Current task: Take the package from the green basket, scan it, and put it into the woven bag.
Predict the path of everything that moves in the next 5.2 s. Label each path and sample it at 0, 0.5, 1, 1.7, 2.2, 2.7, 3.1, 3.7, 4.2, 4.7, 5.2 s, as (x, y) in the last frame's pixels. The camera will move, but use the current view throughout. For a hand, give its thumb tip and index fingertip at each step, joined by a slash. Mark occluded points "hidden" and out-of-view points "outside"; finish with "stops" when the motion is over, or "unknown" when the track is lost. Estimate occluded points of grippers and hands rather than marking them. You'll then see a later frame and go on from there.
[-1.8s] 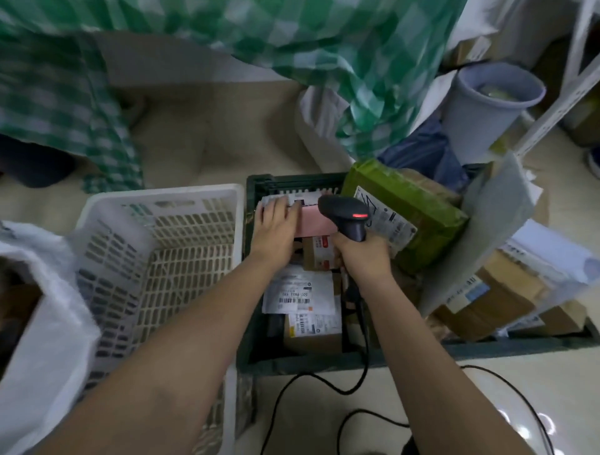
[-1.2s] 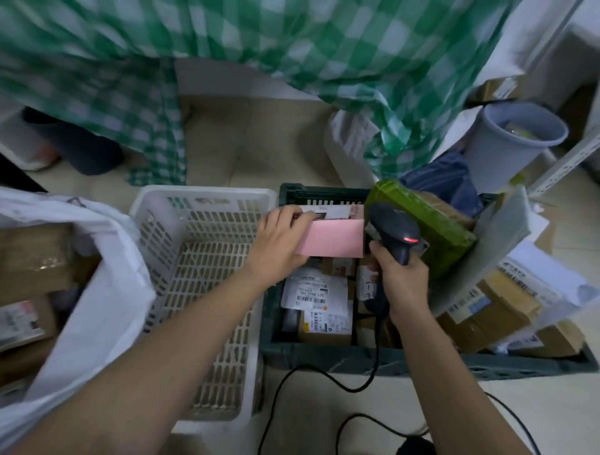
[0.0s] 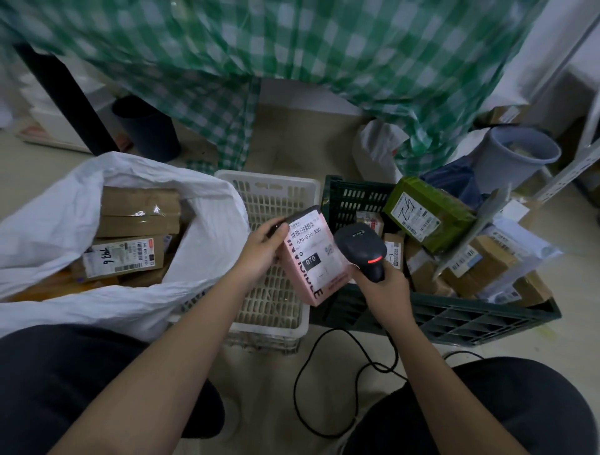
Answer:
black barcode scanner: (362, 249) (332, 258) (302, 216) (317, 239) (411, 230) (403, 229) (419, 225) (342, 269) (336, 263) (313, 276) (293, 257)
pink and black box: (311, 255) (298, 253) (228, 201) (152, 268) stops
small white envelope: (351, 258) (351, 258) (351, 258) (351, 258) (351, 258) (352, 253) (376, 234) (309, 264) (293, 274) (272, 271) (239, 254)
left hand: (288, 223)/(287, 217) (276, 219)/(279, 212) (177, 170)/(174, 155) (224, 218)/(216, 190) (370, 237)/(361, 221) (353, 283)/(356, 254) (366, 229)/(367, 226) (295, 270)/(298, 255) (277, 244)/(279, 237) (258, 234)/(264, 225) (217, 213)/(222, 204)
right hand: (351, 268)/(359, 274) (329, 286)/(337, 292) (289, 242)/(295, 244) (310, 264)/(316, 270) (400, 244)/(403, 248) (394, 243)/(400, 246) (403, 233)/(406, 236) (327, 288)/(330, 291) (332, 287)/(339, 293) (316, 307)/(330, 316) (290, 287)/(300, 297)

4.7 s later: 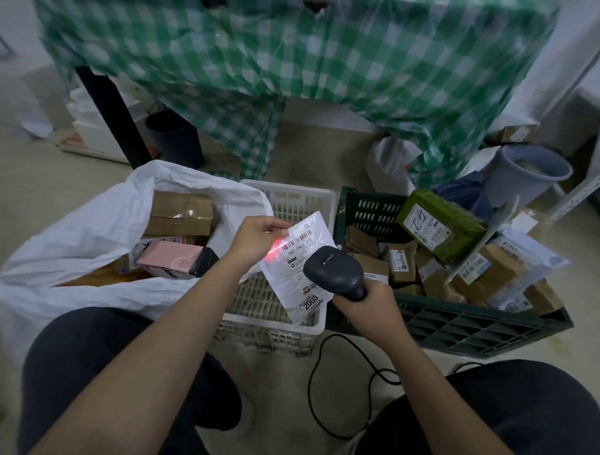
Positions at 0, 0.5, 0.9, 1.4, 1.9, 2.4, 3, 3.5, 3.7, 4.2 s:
black barcode scanner: (336, 272) (318, 253) (272, 215) (300, 231) (423, 261) (487, 231) (550, 250) (433, 243) (396, 250) (370, 288)
small white envelope: (298, 266) (271, 249) (187, 179) (183, 232) (221, 238) stops
white bubble mailer: (486, 239) (486, 239) (486, 239) (486, 239) (486, 239) (486, 239) (478, 235) (365, 254) (338, 269) (333, 272)
green box: (440, 224) (440, 224) (440, 224) (440, 224) (440, 224) (432, 211) (390, 256) stops
left hand: (285, 234)/(291, 226) (252, 214)/(257, 205) (170, 178)/(179, 172) (216, 239)/(210, 230) (356, 245)/(354, 238) (460, 220)/(455, 216) (488, 235)/(484, 241) (346, 236)/(353, 237) (314, 247)/(321, 250) (306, 262)/(307, 261)
right hand: (337, 300)/(350, 307) (315, 280)/(324, 289) (266, 238)/(271, 246) (292, 251)/(297, 258) (409, 275)/(414, 280) (470, 244)/(474, 251) (523, 262)/(530, 268) (422, 259)/(426, 261) (386, 268)/(392, 271) (363, 307)/(366, 315)

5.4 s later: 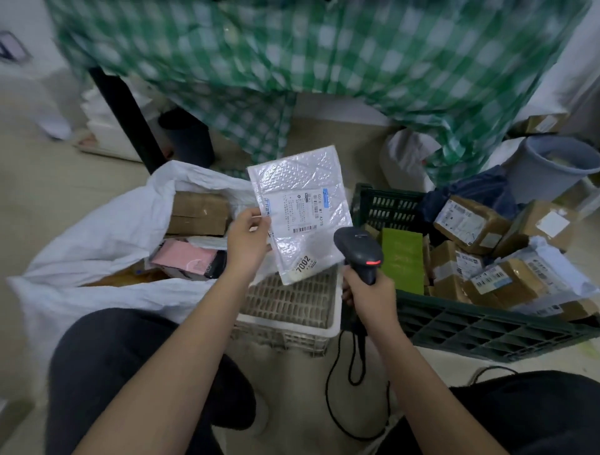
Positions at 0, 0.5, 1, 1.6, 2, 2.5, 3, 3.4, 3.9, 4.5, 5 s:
black barcode scanner: (359, 250) (315, 217) (440, 254) (591, 270) (571, 267) (444, 234) (402, 252) (397, 252) (414, 233) (409, 246) (396, 254)
white bubble mailer: (302, 213) (231, 217) (223, 239) stops
small flat cardboard box with blue-white label: (504, 284) (504, 284) (504, 284) (501, 278) (482, 270) (383, 249) (356, 258) (354, 255) (360, 264) (357, 268) (339, 261)
left hand: (267, 216)/(271, 213) (211, 230)/(216, 226) (327, 225)/(326, 215) (533, 277)/(519, 254) (507, 278)/(498, 243) (391, 258)/(395, 226) (359, 255)/(348, 235) (366, 256)/(348, 234) (350, 268)/(360, 232) (359, 257)/(359, 240) (343, 279)/(324, 241)
right hand: (344, 269)/(347, 278) (303, 236)/(303, 243) (425, 274)/(424, 280) (558, 274)/(566, 276) (540, 276)/(544, 280) (425, 243)/(427, 241) (387, 262)/(391, 262) (383, 262)/(386, 261) (396, 243)/(402, 240) (390, 254)/(398, 253) (382, 269)/(386, 267)

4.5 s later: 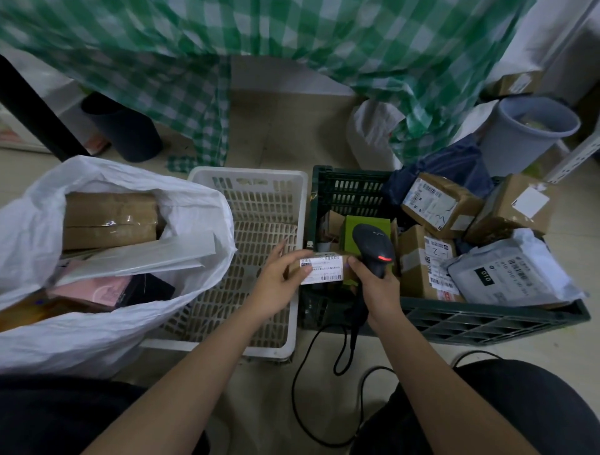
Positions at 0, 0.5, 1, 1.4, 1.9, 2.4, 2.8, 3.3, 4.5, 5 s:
black barcode scanner: (373, 247) (357, 258) (316, 299) (301, 302) (233, 260) (339, 255) (552, 262) outside (357, 251) (341, 293)
small flat cardboard box with blue-white label: (321, 268) (300, 262) (276, 229) (265, 223) (147, 206) (200, 252) stops
pale gray poly mailer: (511, 272) (511, 272) (511, 272) (511, 272) (511, 272) (511, 272) (511, 272) (509, 272) (306, 284) (302, 281)
left hand: (312, 266)/(313, 244) (293, 296)/(271, 248) (254, 280)/(225, 224) (234, 278)/(199, 216) (115, 245)/(54, 207) (235, 231)/(229, 209) (434, 242)/(427, 224) (517, 262)/(516, 238) (284, 261)/(284, 259) (276, 259)/(276, 257)
right hand: (351, 258)/(360, 256) (341, 279)/(347, 275) (307, 329)/(315, 344) (295, 338)/(305, 352) (225, 291)/(229, 298) (326, 280)/(329, 291) (515, 277)/(522, 283) (568, 273)/(568, 275) (342, 274)/(346, 280) (332, 323)/(336, 336)

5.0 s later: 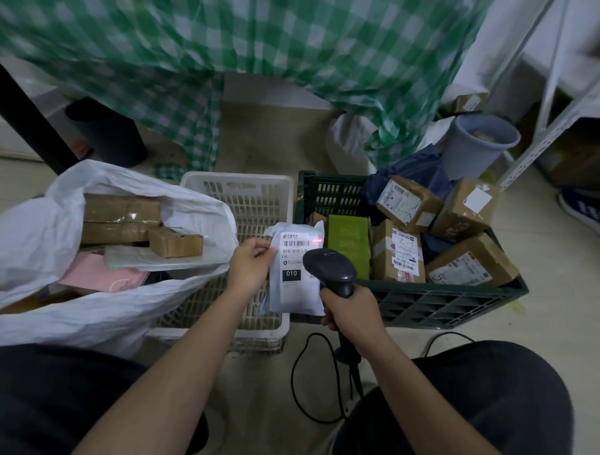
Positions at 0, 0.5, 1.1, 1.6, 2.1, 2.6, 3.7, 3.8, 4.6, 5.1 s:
black barcode scanner: (330, 270) (303, 234) (283, 238) (428, 240) (517, 201) (510, 201) (382, 242) (392, 241) (329, 243) (292, 269)
pale gray poly mailer: (293, 268) (217, 204) (155, 226) (149, 226) stops
tall cardboard box with blank white sticker: (467, 208) (467, 208) (467, 208) (467, 208) (466, 206) (443, 206) (338, 254) (341, 245) (272, 250) (256, 244)
left hand: (273, 247)/(272, 246) (179, 191)/(176, 192) (154, 243)/(152, 227) (334, 220)/(331, 202) (462, 208)/(450, 195) (433, 199)/(437, 185) (315, 243)/(308, 240) (317, 234)/(315, 227) (253, 266)/(226, 240) (239, 263)/(211, 235)
right hand: (324, 296)/(327, 306) (291, 260)/(292, 267) (271, 260)/(273, 268) (408, 253)/(409, 255) (496, 208)/(495, 212) (487, 206)/(490, 211) (367, 248)/(373, 254) (374, 247)/(380, 251) (312, 260)/(322, 271) (285, 293)/(293, 313)

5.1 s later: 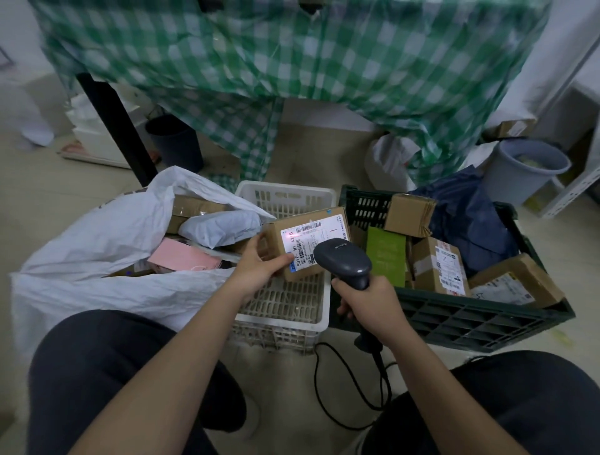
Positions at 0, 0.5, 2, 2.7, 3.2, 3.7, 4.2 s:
black barcode scanner: (343, 262) (329, 226) (266, 179) (234, 171) (165, 97) (186, 79) (272, 131)
tall cardboard box with blank white sticker: (307, 242) (247, 215) (170, 238) (148, 240) stops
white woven bag: (141, 255) (141, 255) (146, 246) (152, 257) (139, 236) (133, 231) (137, 226)
left hand: (295, 256)/(270, 232) (236, 227)/(203, 207) (209, 254)/(185, 226) (136, 232)/(122, 230) outside/(2, 145) outside (35, 99)/(31, 66)
right hand: (336, 282)/(342, 299) (314, 244)/(317, 249) (248, 204)/(255, 197) (225, 197)/(232, 193) (166, 131)/(167, 117) (183, 114)/(187, 99) (262, 163)/(269, 154)

